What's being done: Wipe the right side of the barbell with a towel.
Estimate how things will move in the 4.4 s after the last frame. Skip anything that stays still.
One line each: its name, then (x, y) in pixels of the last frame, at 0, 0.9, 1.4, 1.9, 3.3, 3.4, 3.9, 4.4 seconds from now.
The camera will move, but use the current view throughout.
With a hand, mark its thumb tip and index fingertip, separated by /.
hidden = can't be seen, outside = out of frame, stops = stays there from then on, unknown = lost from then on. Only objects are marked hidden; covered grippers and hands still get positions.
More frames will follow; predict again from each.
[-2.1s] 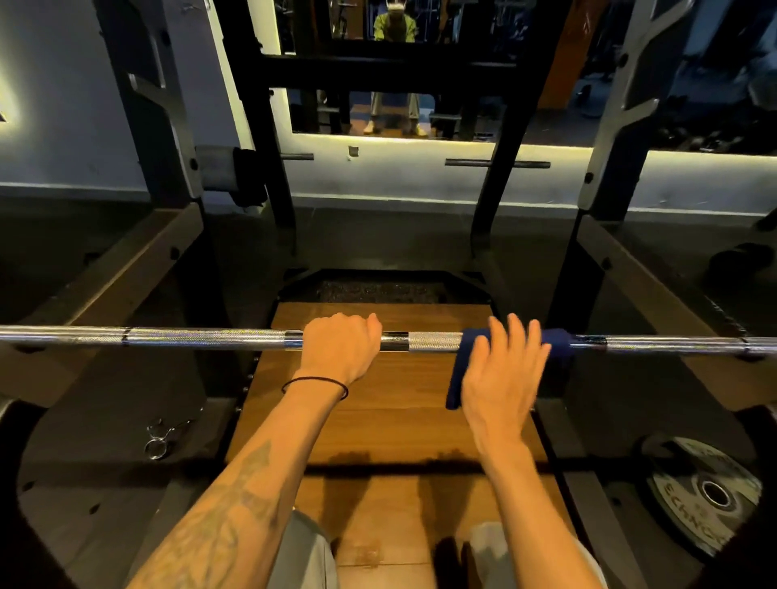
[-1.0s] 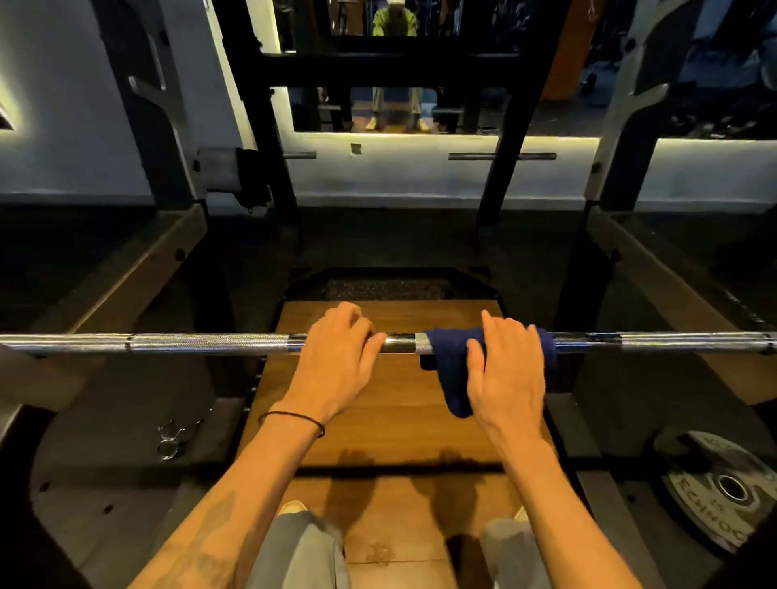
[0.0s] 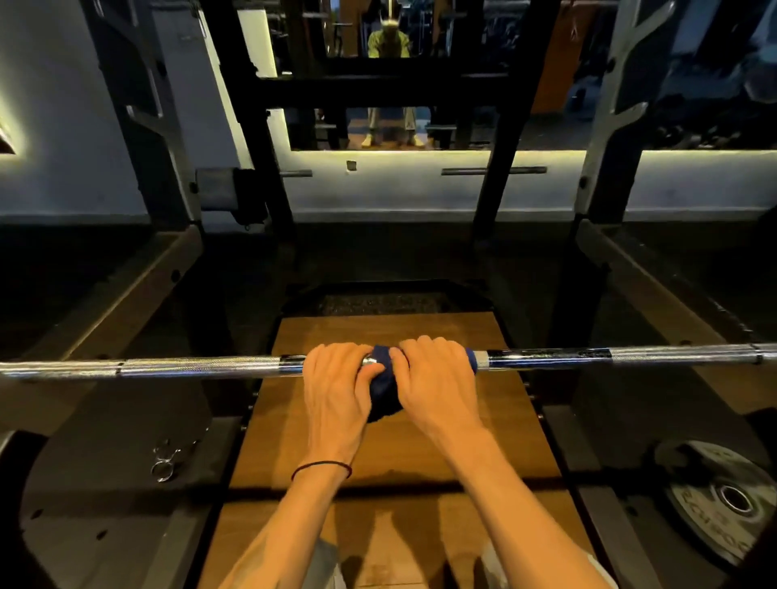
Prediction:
dark blue towel: (413, 374) (455, 373) (466, 375) (459, 377) (411, 379) (415, 377) (422, 377) (470, 373)
steel barbell: (459, 361) (441, 360) (437, 358) (441, 361) (464, 360) (463, 360) (462, 359) (447, 359)
left hand: (371, 358)/(373, 355) (364, 352)/(355, 373) (364, 332)/(352, 359) (367, 367)/(358, 351) (367, 351)/(362, 362) (366, 353)/(362, 359) (364, 328)/(344, 350) (366, 342)/(332, 368)
right hand: (392, 357)/(405, 369) (433, 342)/(441, 359) (466, 337)/(473, 361) (460, 348)/(470, 362) (383, 359)/(389, 345) (415, 352)/(424, 354) (394, 352)/(404, 358) (450, 340)/(461, 360)

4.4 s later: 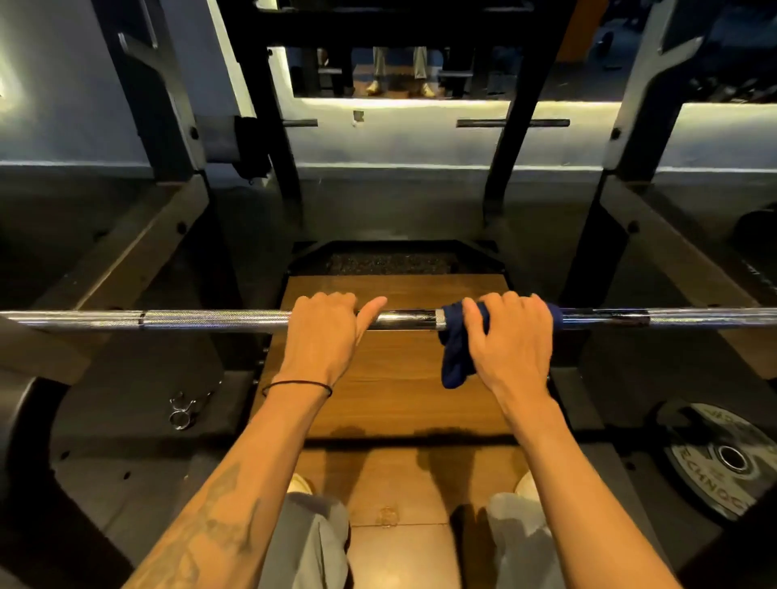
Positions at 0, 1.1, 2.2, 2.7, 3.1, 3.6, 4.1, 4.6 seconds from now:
dark blue towel: (492, 333) (446, 336) (408, 338) (337, 336) (329, 340) (391, 325) (409, 325) (402, 330)
left hand: (386, 299)/(349, 325) (344, 333)/(344, 312) (254, 293)/(246, 324) (250, 302)/(254, 317) (255, 303)/(255, 317) (274, 311)/(268, 313) (264, 285)/(257, 319) (263, 286)/(254, 320)
right hand: (472, 298)/(482, 320) (445, 304)/(460, 314) (415, 303)/(422, 322) (344, 307)/(358, 315) (300, 316)/(315, 310) (358, 301)/(365, 315) (386, 299)/(387, 314) (386, 304)/(388, 314)

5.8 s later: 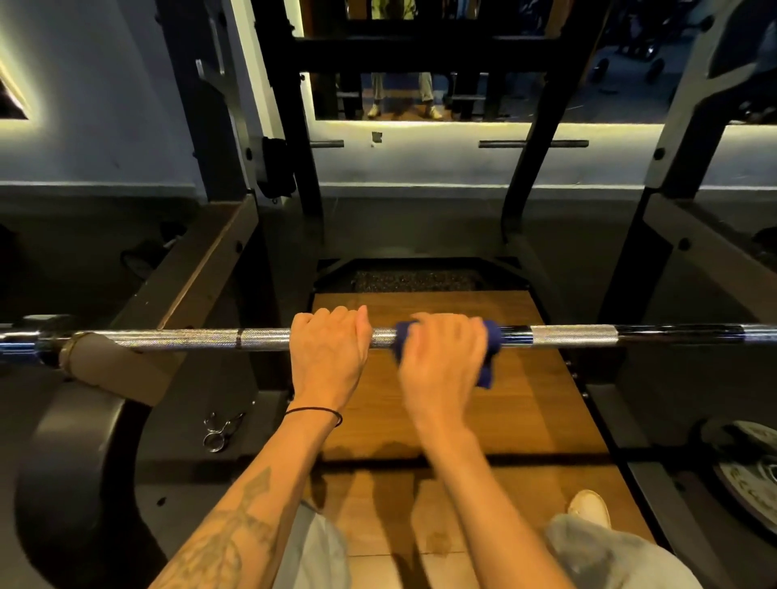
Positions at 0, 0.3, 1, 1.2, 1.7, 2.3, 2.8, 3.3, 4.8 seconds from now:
dark blue towel: (447, 347) (500, 359) (442, 351) (393, 351) (397, 353) (304, 355) (261, 347) (354, 349) (278, 352)
left hand: (359, 307)/(350, 340) (357, 308)/(349, 339) (356, 322)/(351, 336) (355, 320)/(347, 330) (463, 323)/(450, 331) (394, 318)/(379, 333) (283, 336)/(278, 335) (385, 341)/(368, 331) (291, 326)/(275, 346)
right hand: (425, 324)/(421, 332) (502, 322)/(500, 327) (417, 332)/(419, 329) (407, 324)/(399, 323) (499, 304)/(506, 330) (503, 301)/(511, 334) (506, 307)/(515, 340) (507, 299)/(515, 340) (509, 299)/(512, 338)

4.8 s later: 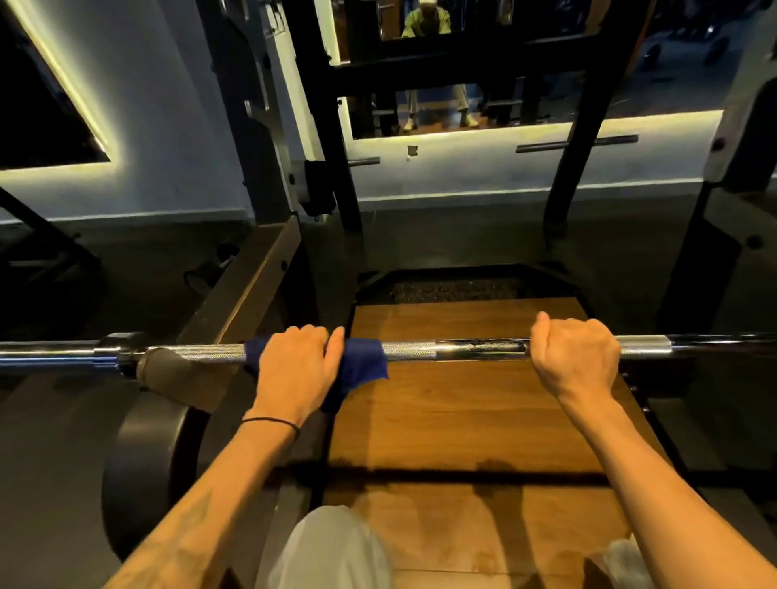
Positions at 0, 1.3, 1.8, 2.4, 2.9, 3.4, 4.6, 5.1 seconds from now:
dark blue towel: (319, 364) (321, 363) (345, 361) (327, 361) (290, 363) (313, 368) (277, 369) (357, 366)
steel barbell: (625, 346) (617, 344) (612, 350) (612, 346) (614, 346) (613, 345) stops
left hand: (331, 340)/(316, 359) (344, 346)/(335, 340) (380, 348)/(373, 354) (350, 344)/(346, 346) (293, 340)/(294, 325) (325, 365)/(326, 345) (280, 338)/(286, 316) (389, 345)/(377, 354)
right hand: (546, 310)/(553, 350) (395, 383)/(416, 376) (399, 351)/(414, 347) (414, 363)/(423, 352) (422, 362)/(424, 351) (424, 356)/(423, 350) (423, 357)/(425, 350) (393, 359)/(408, 353)

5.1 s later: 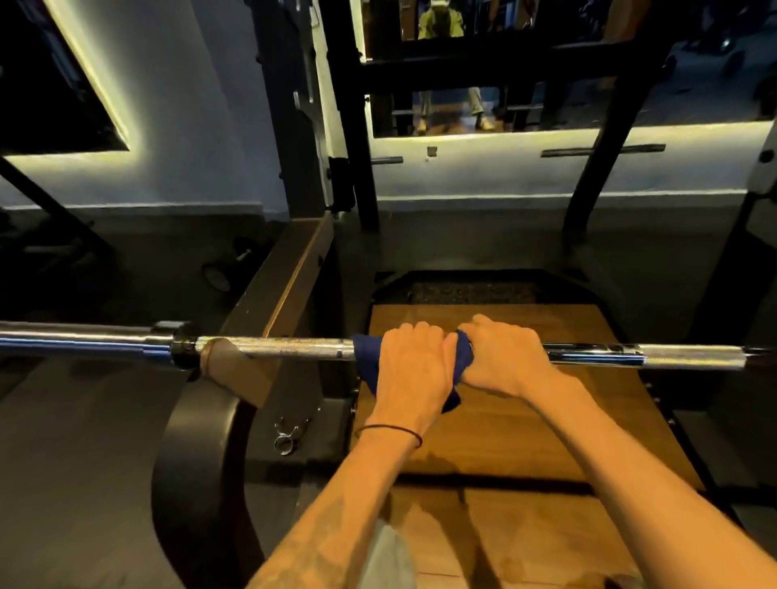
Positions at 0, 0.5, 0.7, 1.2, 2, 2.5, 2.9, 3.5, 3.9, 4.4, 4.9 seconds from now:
dark blue towel: (413, 364) (402, 359) (313, 366) (387, 361) (415, 364) (347, 359) (347, 362) (434, 365) (381, 370) (436, 375) (433, 368)
left hand: (446, 344)/(433, 352) (417, 344)/(405, 350) (325, 332)/(312, 355) (398, 335)/(381, 354) (435, 332)/(410, 349) (347, 338)/(341, 350) (372, 357)/(368, 334) (429, 334)/(426, 351) (364, 330)/(340, 353) (433, 342)/(418, 356) (430, 344)/(422, 350)
right hand: (450, 358)/(465, 353) (458, 358)/(473, 351) (457, 350)/(468, 344) (454, 345)/(467, 335) (470, 341)/(478, 347) (432, 378)/(457, 356) (444, 359)/(463, 351) (439, 342)/(462, 354) stops

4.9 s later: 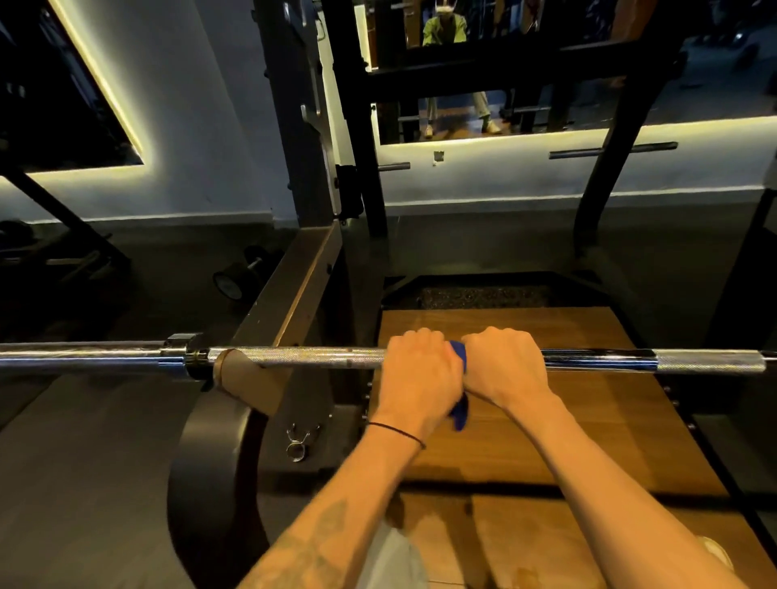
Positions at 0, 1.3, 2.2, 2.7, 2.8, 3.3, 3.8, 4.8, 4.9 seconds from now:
dark blue towel: (443, 376) (346, 383) (361, 377) (427, 382) (403, 384) (425, 382) (348, 379) (404, 384) (352, 380)
left hand: (440, 353)/(432, 359) (338, 338)/(331, 344) (341, 347)/(338, 322) (420, 349)/(408, 355) (381, 352)/(372, 349) (413, 353)/(404, 358) (336, 346)/(329, 348) (373, 351)/(364, 358) (327, 351)/(322, 354)
right hand: (451, 354)/(468, 358) (441, 370)/(465, 355) (425, 377)/(438, 353) (442, 354)/(444, 337) (440, 353)/(445, 338) (457, 354)/(457, 355) (452, 361)/(456, 355) (457, 359)/(457, 355) (449, 361)/(456, 355)

